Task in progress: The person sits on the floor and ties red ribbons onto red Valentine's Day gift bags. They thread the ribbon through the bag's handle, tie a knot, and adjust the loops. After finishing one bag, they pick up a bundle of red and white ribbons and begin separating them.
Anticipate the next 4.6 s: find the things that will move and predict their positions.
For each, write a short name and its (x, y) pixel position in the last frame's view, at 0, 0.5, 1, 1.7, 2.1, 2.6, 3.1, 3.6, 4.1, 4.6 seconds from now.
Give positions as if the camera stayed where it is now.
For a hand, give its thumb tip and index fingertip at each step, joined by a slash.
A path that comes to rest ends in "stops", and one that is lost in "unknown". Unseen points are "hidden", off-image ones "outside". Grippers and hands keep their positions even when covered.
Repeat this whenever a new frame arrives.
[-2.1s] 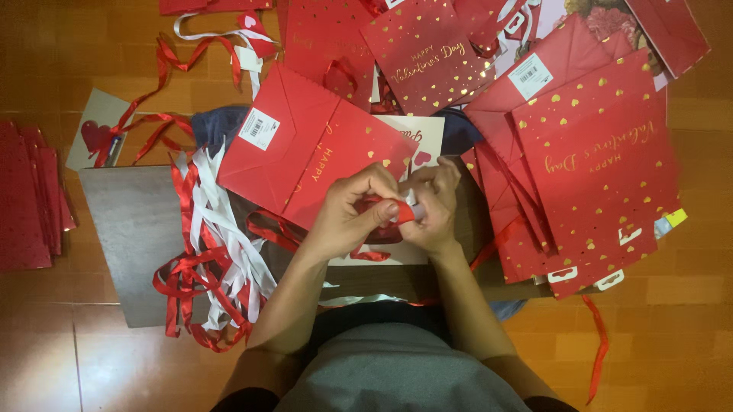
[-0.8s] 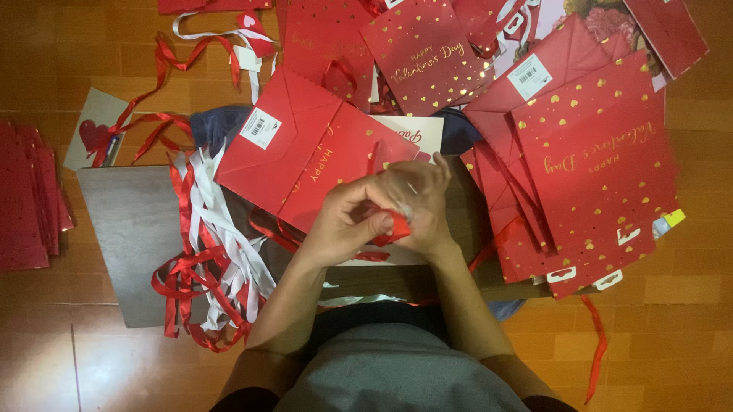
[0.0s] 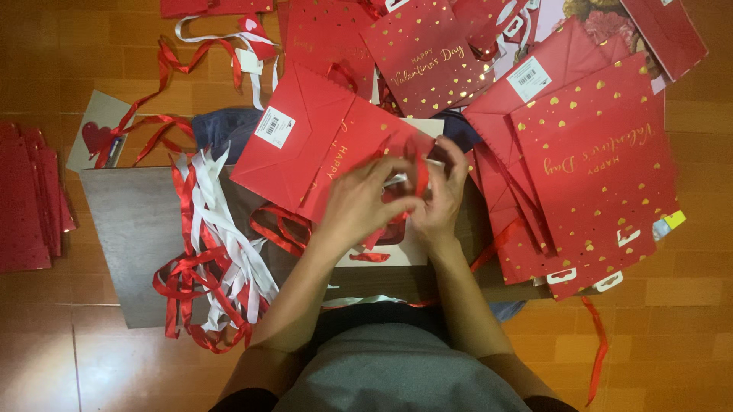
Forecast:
red satin ribbon: (417, 174) (404, 169) (399, 160) (399, 159) (393, 157) (402, 159) stops
left hand: (420, 203)/(405, 164) (389, 175)/(392, 163) (393, 173)/(390, 165) (393, 172)/(391, 162) (387, 163)/(383, 157) (396, 168)/(390, 161) stops
right hand: (405, 184)/(416, 156) (422, 173)/(437, 148) (441, 178)/(436, 152) (420, 174)/(423, 166) (409, 179)/(411, 166) (412, 183)/(428, 158) (414, 182)/(424, 165) (412, 181)/(418, 170) stops

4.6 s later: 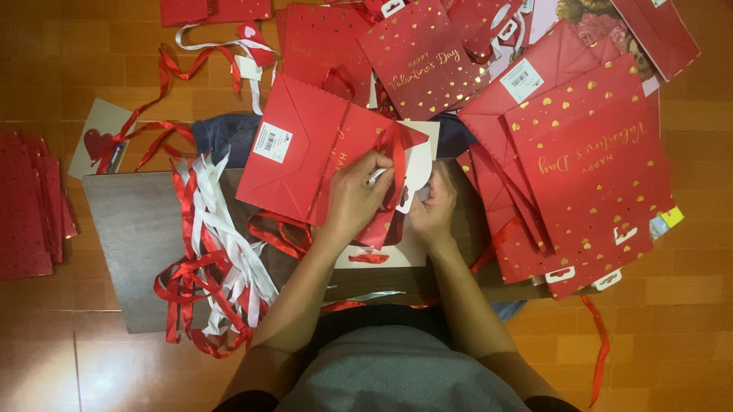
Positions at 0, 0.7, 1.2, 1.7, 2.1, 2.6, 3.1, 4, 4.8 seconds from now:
red satin ribbon: (397, 160) (396, 158) (392, 158) (396, 159) (391, 159) (391, 156) (396, 154) (386, 138) (384, 140)
left hand: (392, 172)/(388, 165) (392, 169)/(386, 165) (390, 167)/(384, 165) (394, 173)/(390, 168) (388, 169)/(385, 165) (389, 168)/(386, 166) (391, 171)/(389, 166) (398, 199)/(386, 191) (386, 203)/(380, 197)
right hand: (406, 185)/(413, 171) (415, 181)/(418, 176) (410, 181)/(412, 176) (416, 183)/(421, 182) (412, 178)/(412, 173) (407, 176)/(408, 166) (409, 177)/(408, 159) (420, 165)/(410, 153) (420, 171)/(415, 154)

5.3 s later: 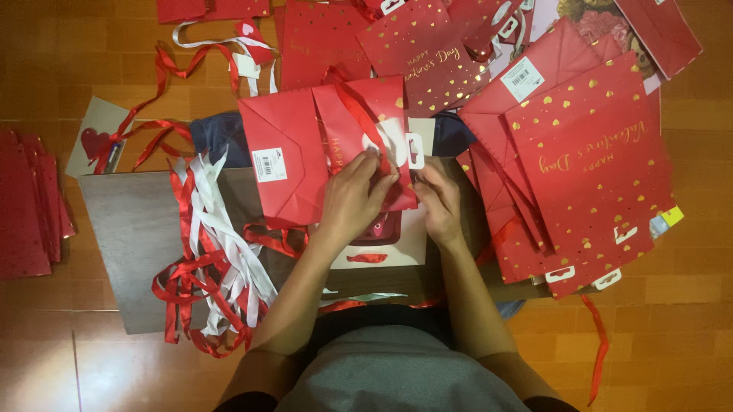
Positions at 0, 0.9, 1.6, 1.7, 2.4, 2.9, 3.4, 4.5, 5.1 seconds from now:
white heart-shaped tag: (380, 147) (361, 145) (365, 147) (365, 147) (363, 146) stops
left hand: (395, 175)/(378, 171) (396, 183)/(387, 177) (404, 183)/(387, 177) (405, 184)/(388, 178) (400, 179)/(394, 173) (395, 173)/(380, 173) (398, 176)/(393, 168) stops
right hand: (418, 187)/(407, 167) (411, 181)/(403, 163) (415, 188)/(418, 181) (417, 188)/(419, 181) (412, 185)/(419, 182) (409, 182)/(414, 178) stops

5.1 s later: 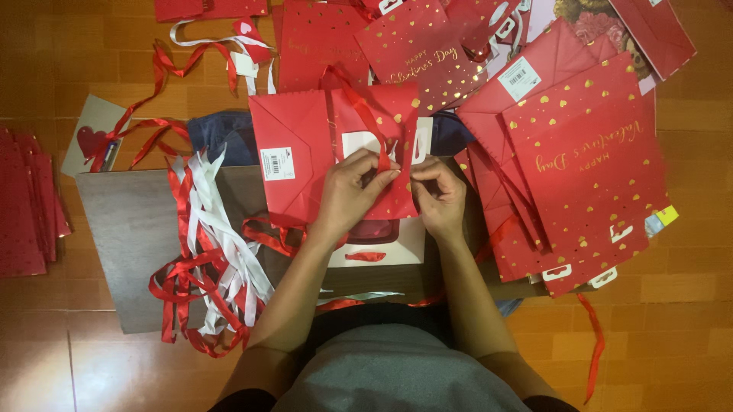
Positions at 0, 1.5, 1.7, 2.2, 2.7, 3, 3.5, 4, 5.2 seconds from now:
red Valentine's gift bag with gold hearts: (333, 153) (339, 156) (339, 156) (340, 157) (337, 153) (359, 146) (584, 118) (593, 144) (593, 144)
white 'Packed with Love' gift bag: (376, 230) (376, 230) (376, 230) (376, 230) (376, 230) (376, 230) (376, 230) (376, 230) (348, 109)
white heart-shaped tag: (360, 144) (365, 147) (364, 147) (365, 148) (367, 148) (375, 162) (419, 273) stops
red satin ribbon: (372, 128) (376, 128) (376, 128) (377, 128) (363, 137) (353, 148) (365, 192) (362, 214) (344, 270)
left hand: (395, 173)/(395, 165) (398, 181)/(394, 175) (397, 180)/(393, 175) (395, 179)/(389, 171) (385, 168)/(380, 168) (376, 185)/(376, 182) (370, 214)/(370, 205) (364, 225)/(355, 222) (308, 148)/(260, 124)
right hand: (408, 181)/(413, 179) (409, 182)/(416, 182) (409, 181)/(412, 180) (406, 182)/(410, 176) (401, 184)/(421, 145) (438, 188)/(439, 167) (619, 218)/(665, 199) (641, 227)/(676, 251) (431, 150)/(435, 135)

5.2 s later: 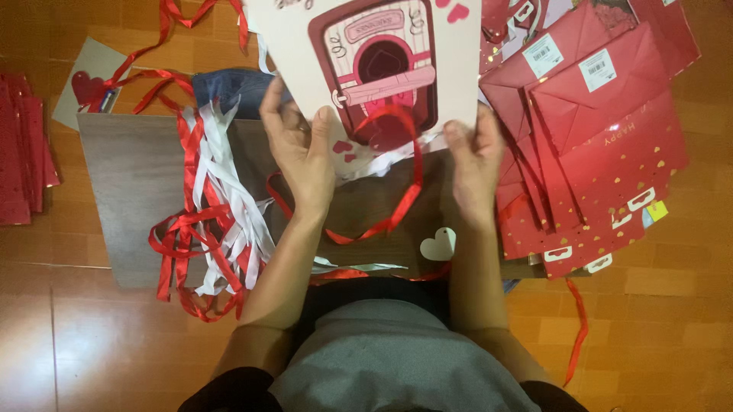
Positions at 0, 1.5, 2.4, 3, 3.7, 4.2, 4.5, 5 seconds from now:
white 'Packed with Love' gift bag: (372, 69) (368, 90) (341, 104) stops
red satin ribbon: (401, 126) (406, 117) (345, 121) (373, 119) (362, 107) (364, 105) stops
dark red heart tag with white ribbon: (387, 132) (384, 206) stops
left hand: (327, 109)/(278, 78) (412, 122)/(409, 119) (377, 103)/(397, 105) (406, 125)/(406, 112) (400, 107)/(394, 93) (405, 108)/(400, 96) (400, 106)/(394, 102) (397, 108)/(391, 103)
right hand: (452, 121)/(457, 106) (397, 147)/(422, 94) (395, 151)/(404, 112) (435, 114)/(441, 91) (412, 110)/(412, 102) (415, 110)/(417, 103) (417, 107)/(418, 102) (419, 105)/(417, 101)

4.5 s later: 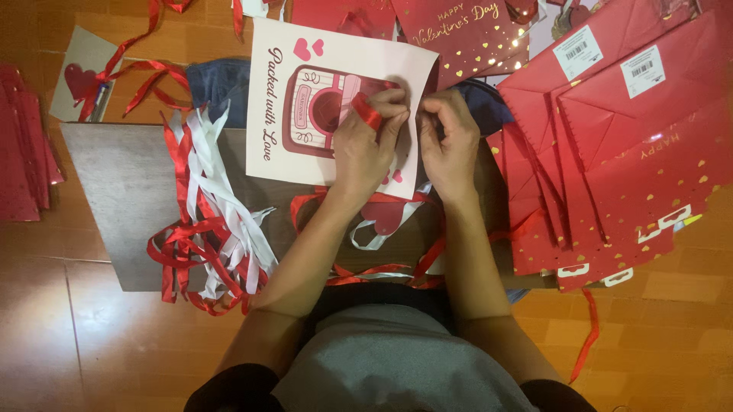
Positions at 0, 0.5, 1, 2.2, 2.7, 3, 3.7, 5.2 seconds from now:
white 'Packed with Love' gift bag: (338, 109) (339, 108) (347, 107) (369, 117) (368, 104) (363, 104) (340, 125) (345, 120)
red satin ribbon: (366, 112) (369, 113) (340, 141) (345, 174) (355, 191) (338, 176) (336, 160) (343, 181)
left hand: (403, 113)/(397, 108) (400, 113)/(394, 109) (372, 124)/(353, 89) (417, 166)/(402, 147) (425, 169)/(412, 159) (422, 173)/(421, 170) (402, 150)/(403, 142) (417, 144)/(411, 138)
right hand: (423, 112)/(423, 108) (425, 111)/(423, 107) (425, 109)/(423, 107) (430, 175)/(418, 177) (429, 168)/(438, 137) (396, 185)/(410, 140) (389, 184)/(401, 130) (443, 163)/(440, 142)

